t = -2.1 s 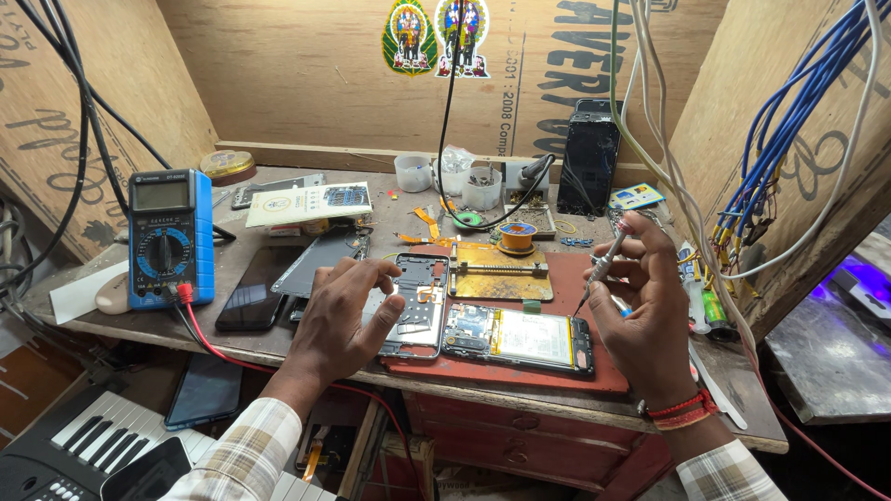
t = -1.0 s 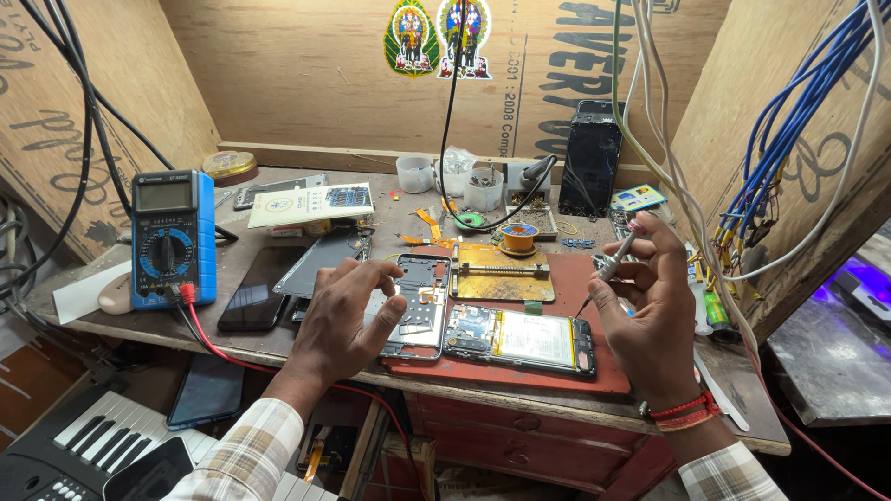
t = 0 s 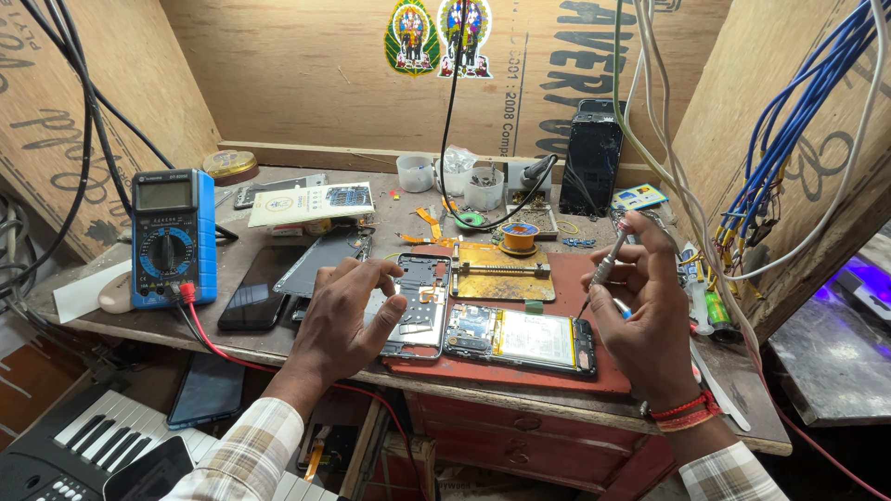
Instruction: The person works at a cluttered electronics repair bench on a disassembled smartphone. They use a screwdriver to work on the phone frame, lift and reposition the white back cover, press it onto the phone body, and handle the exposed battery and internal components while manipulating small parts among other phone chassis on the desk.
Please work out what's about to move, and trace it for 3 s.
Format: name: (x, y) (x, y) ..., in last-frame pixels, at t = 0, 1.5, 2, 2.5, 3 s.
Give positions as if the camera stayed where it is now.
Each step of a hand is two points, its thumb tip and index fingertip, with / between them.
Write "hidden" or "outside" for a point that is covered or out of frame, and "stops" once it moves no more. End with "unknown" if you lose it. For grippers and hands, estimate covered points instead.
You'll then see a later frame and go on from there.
silver precision screwdriver: (603, 271) (641, 261) stops
left hand: (405, 301)/(398, 278) (561, 310)/(558, 303) (567, 311)/(560, 304) (567, 321)/(558, 314) (573, 325)/(566, 303)
right hand: (595, 285)/(628, 215) (628, 270)/(690, 215) (622, 270)/(680, 216) stops

